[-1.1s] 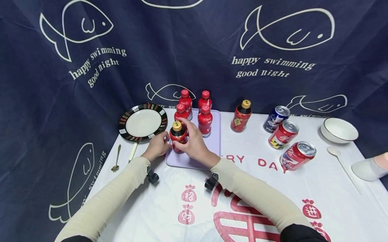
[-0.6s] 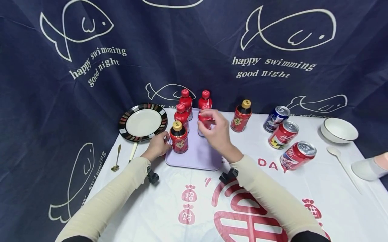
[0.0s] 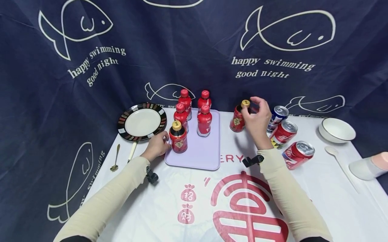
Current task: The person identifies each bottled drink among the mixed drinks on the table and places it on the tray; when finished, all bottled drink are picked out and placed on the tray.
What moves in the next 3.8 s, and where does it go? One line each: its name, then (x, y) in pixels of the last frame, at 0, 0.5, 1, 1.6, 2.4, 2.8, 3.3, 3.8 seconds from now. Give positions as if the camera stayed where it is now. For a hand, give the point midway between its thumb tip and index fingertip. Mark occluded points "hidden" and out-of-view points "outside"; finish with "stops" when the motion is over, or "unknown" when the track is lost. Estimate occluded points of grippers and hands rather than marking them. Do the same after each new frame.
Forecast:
dark drink bottle with yellow cap and red label: (240, 116) (241, 116) (241, 115) (242, 119) (214, 134) (207, 137) stops
right hand: (252, 102) (248, 107) (247, 107) (248, 109) (218, 124) (209, 127) (205, 129) (206, 130)

